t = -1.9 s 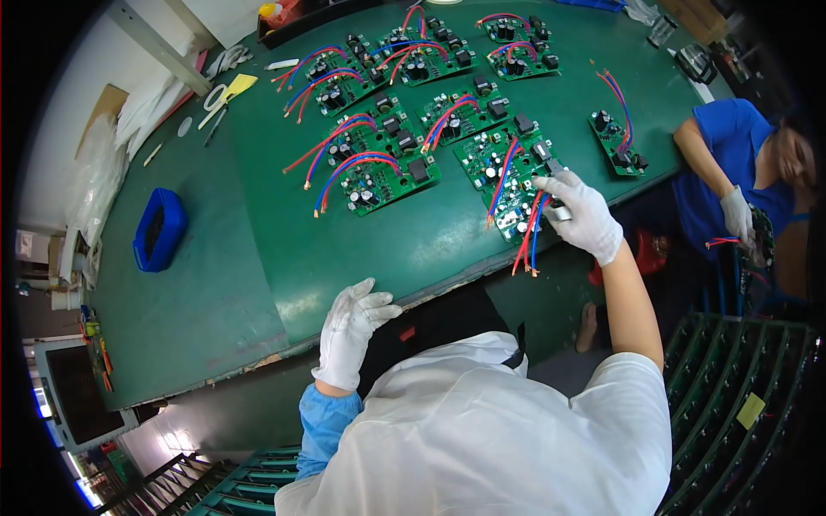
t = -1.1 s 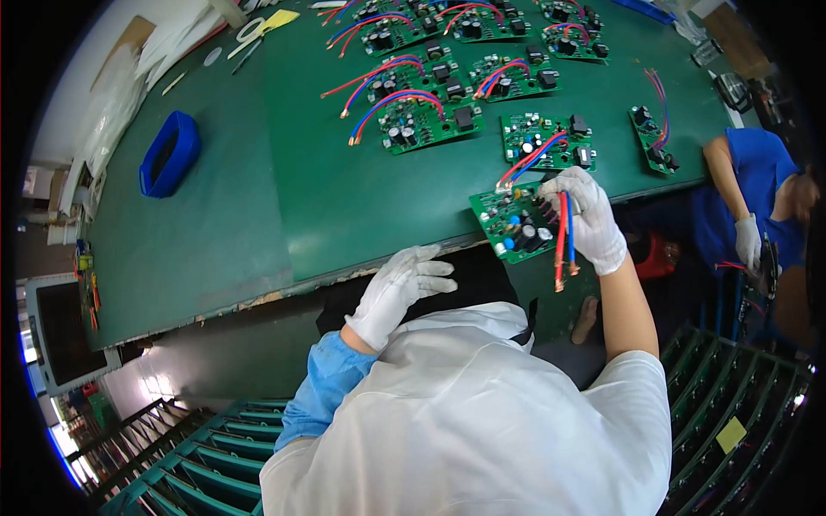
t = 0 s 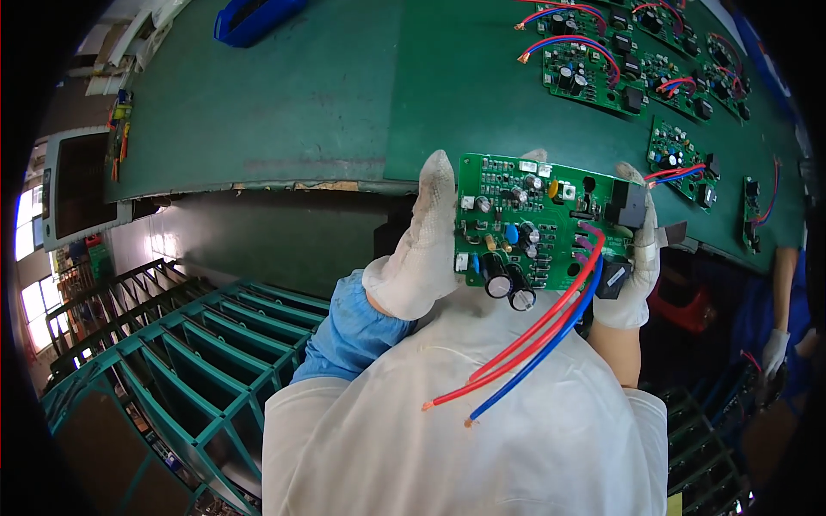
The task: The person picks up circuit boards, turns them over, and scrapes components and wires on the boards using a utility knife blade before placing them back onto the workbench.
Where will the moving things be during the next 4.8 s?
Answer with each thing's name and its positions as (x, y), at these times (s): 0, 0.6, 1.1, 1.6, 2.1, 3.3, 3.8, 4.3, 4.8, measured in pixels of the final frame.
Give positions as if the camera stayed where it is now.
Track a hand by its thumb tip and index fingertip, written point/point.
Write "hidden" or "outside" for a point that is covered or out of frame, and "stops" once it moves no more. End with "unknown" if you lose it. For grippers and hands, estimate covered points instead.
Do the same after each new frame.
green circuit board with red and blue wires: (547, 226) (528, 213) (529, 201) (467, 256) (508, 216) (503, 216) (498, 220) (471, 230) (453, 218)
utility knife blade: (671, 235) (645, 204) (657, 229) (623, 192) (643, 201) (648, 261) (644, 272) (597, 233) (530, 205)
left hand: (433, 147)/(533, 159) (463, 189)/(475, 153) (487, 241)/(505, 208) (416, 196)/(454, 176) (360, 165)/(484, 146) (348, 167)/(482, 142) (342, 168)/(482, 148) (373, 176)/(470, 148) (379, 237)/(431, 140)
right hand: (649, 215)/(629, 171) (627, 202)/(601, 170) (609, 224)/(608, 180) (611, 177)/(544, 170) (612, 181)/(587, 150) (577, 229)/(604, 196) (608, 235)/(612, 191) (593, 244)/(612, 205) (566, 221)/(567, 199)

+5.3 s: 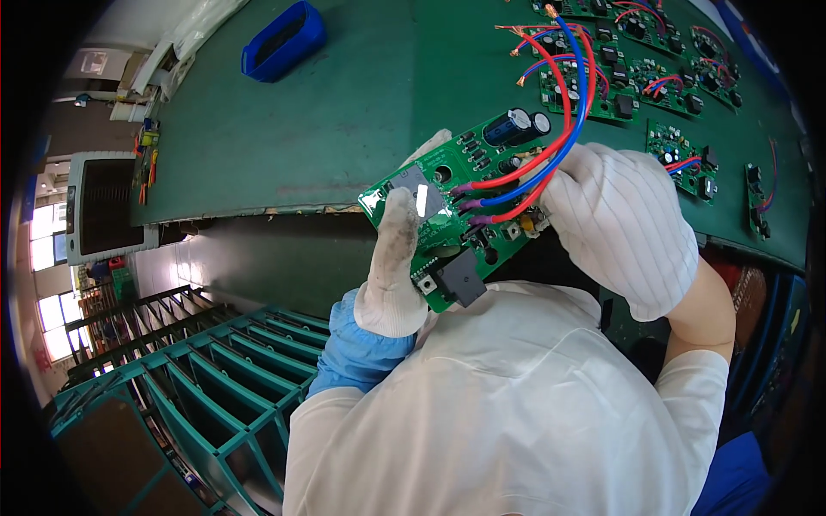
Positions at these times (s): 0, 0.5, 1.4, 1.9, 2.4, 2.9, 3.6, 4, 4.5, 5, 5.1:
green circuit board with red and blue wires: (462, 209) (473, 199) (496, 221) (495, 224) (562, 163) outside (502, 169) (508, 247) (514, 244) (522, 250) (522, 255)
utility knife blade: (522, 206) (511, 204) hidden hidden (553, 175) (607, 172) (517, 166) (530, 249) (529, 253) (526, 269) (530, 270)
left hand: (395, 187)/(455, 139) (416, 275)/(435, 130) (426, 159)/(499, 154) (442, 163)/(502, 155) (545, 253)/(570, 85) unknown
right hand: (569, 202)/(566, 187) (571, 222)/(580, 216) (559, 208)/(564, 199) (561, 211)/(568, 204) (551, 193)/(564, 169) (572, 180)/(610, 132) (547, 201)/(559, 184) (555, 269)/(555, 253) (552, 266)/(556, 249) (549, 284)/(555, 261) (555, 284)/(559, 261)

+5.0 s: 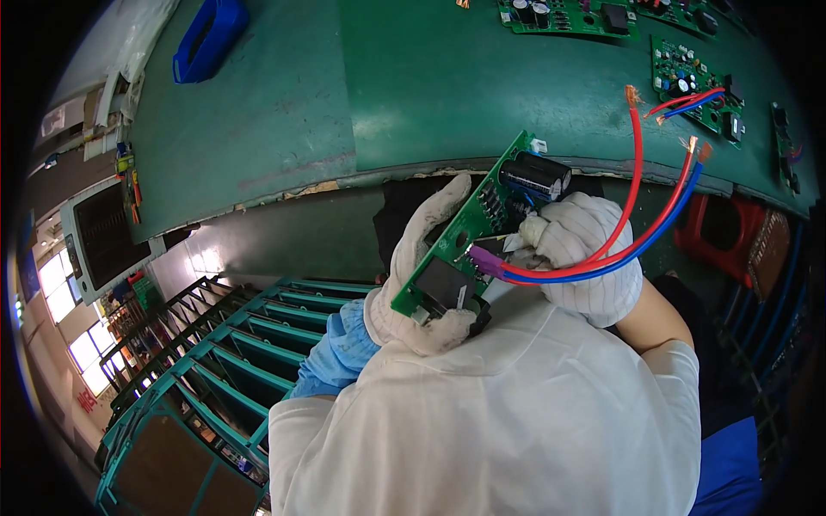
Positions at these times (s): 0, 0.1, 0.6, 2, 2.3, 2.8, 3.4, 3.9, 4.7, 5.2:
green circuit board with red and blue wires: (480, 232) (480, 239) (476, 245) (471, 238) (470, 243) (442, 230) (491, 302) (492, 320) stops
utility knife blade: (498, 244) (503, 246) (501, 253) (494, 252) (497, 254) (505, 221) (515, 224) (523, 227) hidden hidden
left hand: (465, 314)/(445, 175) (471, 311)/(449, 174) (467, 338)/(443, 191) (425, 213)/(488, 180) (437, 258)/(482, 190) (405, 250)/(439, 158) (440, 322)/(421, 213) (442, 341)/(436, 232) (423, 275)/(431, 205) (445, 333)/(439, 226)
right hand: (531, 258)/(533, 233) (539, 259)/(539, 234) (537, 270)/(536, 243) (522, 265)/(513, 239) (526, 267)/(514, 243) (548, 218)/(540, 198) (537, 238)/(527, 209) (539, 225)/(547, 207) (538, 258)/(553, 225) (541, 260)/(551, 235)

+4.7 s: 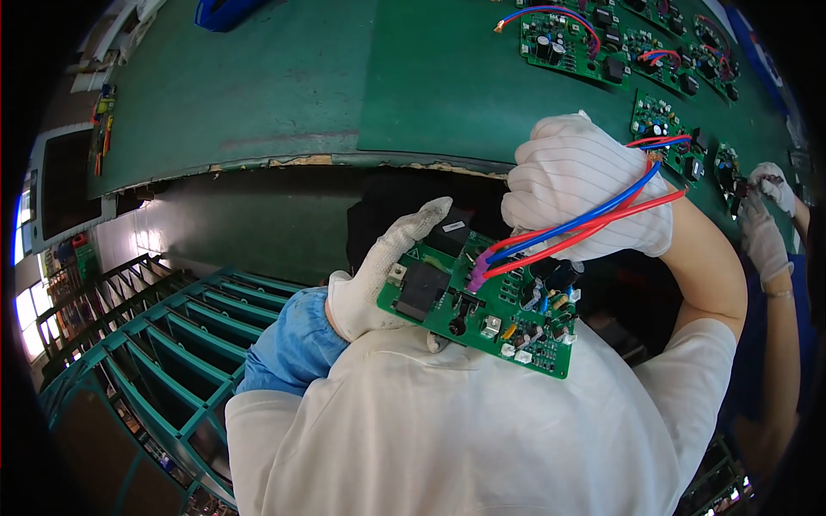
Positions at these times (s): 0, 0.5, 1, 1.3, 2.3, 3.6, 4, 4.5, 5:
green circuit board with red and blue wires: (480, 297) (485, 296) (496, 290) (490, 282) (460, 227) (405, 137) (473, 156) (466, 159) (487, 139)
utility knife blade: hidden hidden (532, 221) (540, 226) (527, 110) hidden hidden hidden hidden
green circuit board with red and blue wires: (728, 178) (728, 178) (728, 178) (728, 178) (728, 178) (728, 178) (728, 178) (767, 164) (767, 193)
left hand: (426, 243)/(427, 191) (437, 306)/(436, 208) (444, 286)/(448, 195) (437, 214)/(450, 198) (385, 217)/(378, 148) (274, 129)/(321, 99) (359, 128)/(389, 116) (365, 119)/(415, 109) (399, 90)/(448, 98)
right hand: (533, 239)/(551, 211) (542, 236)/(554, 214) (557, 207)/(555, 189) (551, 209)/(564, 185) (549, 111)/(573, 110) (564, 163)/(576, 149) (712, 204)/(714, 195) (762, 166)/(759, 159) (776, 149)/(764, 147)

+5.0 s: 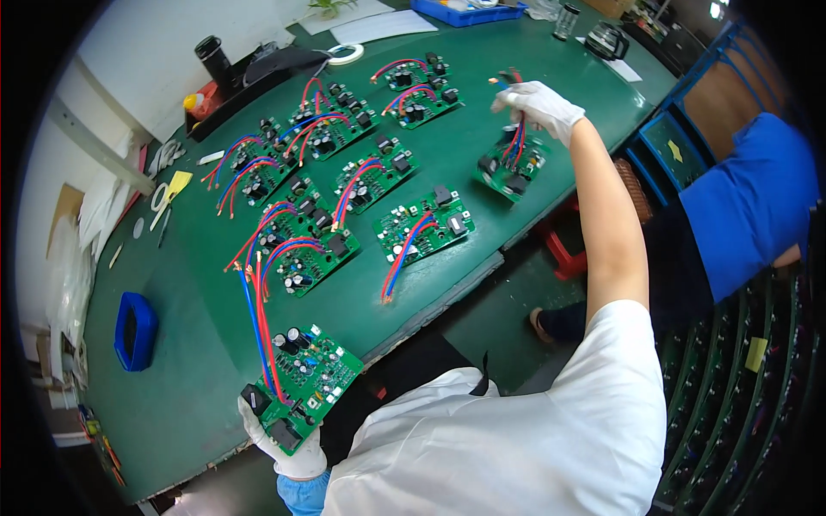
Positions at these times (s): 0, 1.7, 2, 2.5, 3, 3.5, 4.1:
green circuit board with red and blue wires: (302, 387) hidden (334, 386) (294, 428) (286, 427) (295, 418) (304, 416)
utility knife blade: hidden hidden hidden (356, 372) (348, 367) (373, 348) hidden
green circuit board with red and blue wires: (512, 163) (501, 174) stops
left hand: (243, 406)/(269, 383) (341, 398)/(283, 415) (251, 380)/(259, 355) (211, 432)/(264, 392) (206, 442)/(258, 391) (207, 444)/(258, 388) (215, 444)/(264, 388)
right hand: (508, 93)/(503, 104) (403, 347)/(398, 333) (407, 362)/(389, 353) (333, 384)/(331, 372) (334, 392)/(324, 366) (366, 377)/(336, 353) (367, 372)/(347, 348)

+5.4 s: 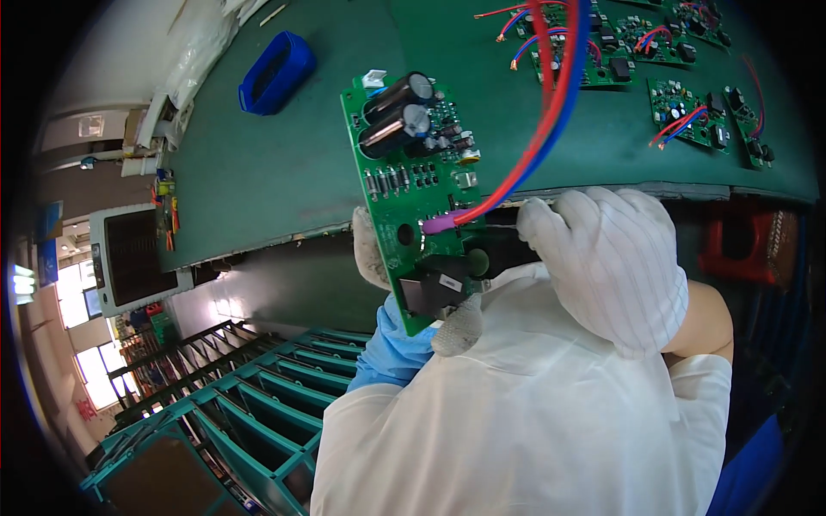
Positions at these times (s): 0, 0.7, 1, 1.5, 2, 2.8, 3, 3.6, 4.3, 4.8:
green circuit board with red and blue wires: hidden (407, 181) (417, 169) (418, 167) (419, 167) (398, 156) (399, 162) (416, 173) (434, 168) (460, 168)
utility knife blade: (501, 217) (499, 214) (524, 212) (519, 213) (491, 214) (546, 242) (542, 237) (470, 243) (479, 242) (511, 205)
right hand: (561, 239)/(551, 223) (554, 236)/(565, 233) (572, 242)/(586, 235) (567, 240)/(579, 238) (550, 245)/(560, 242) (521, 282)/(581, 231) (517, 271)/(574, 228) (510, 234)/(525, 215) (532, 232)/(545, 231) (554, 206)/(569, 192)

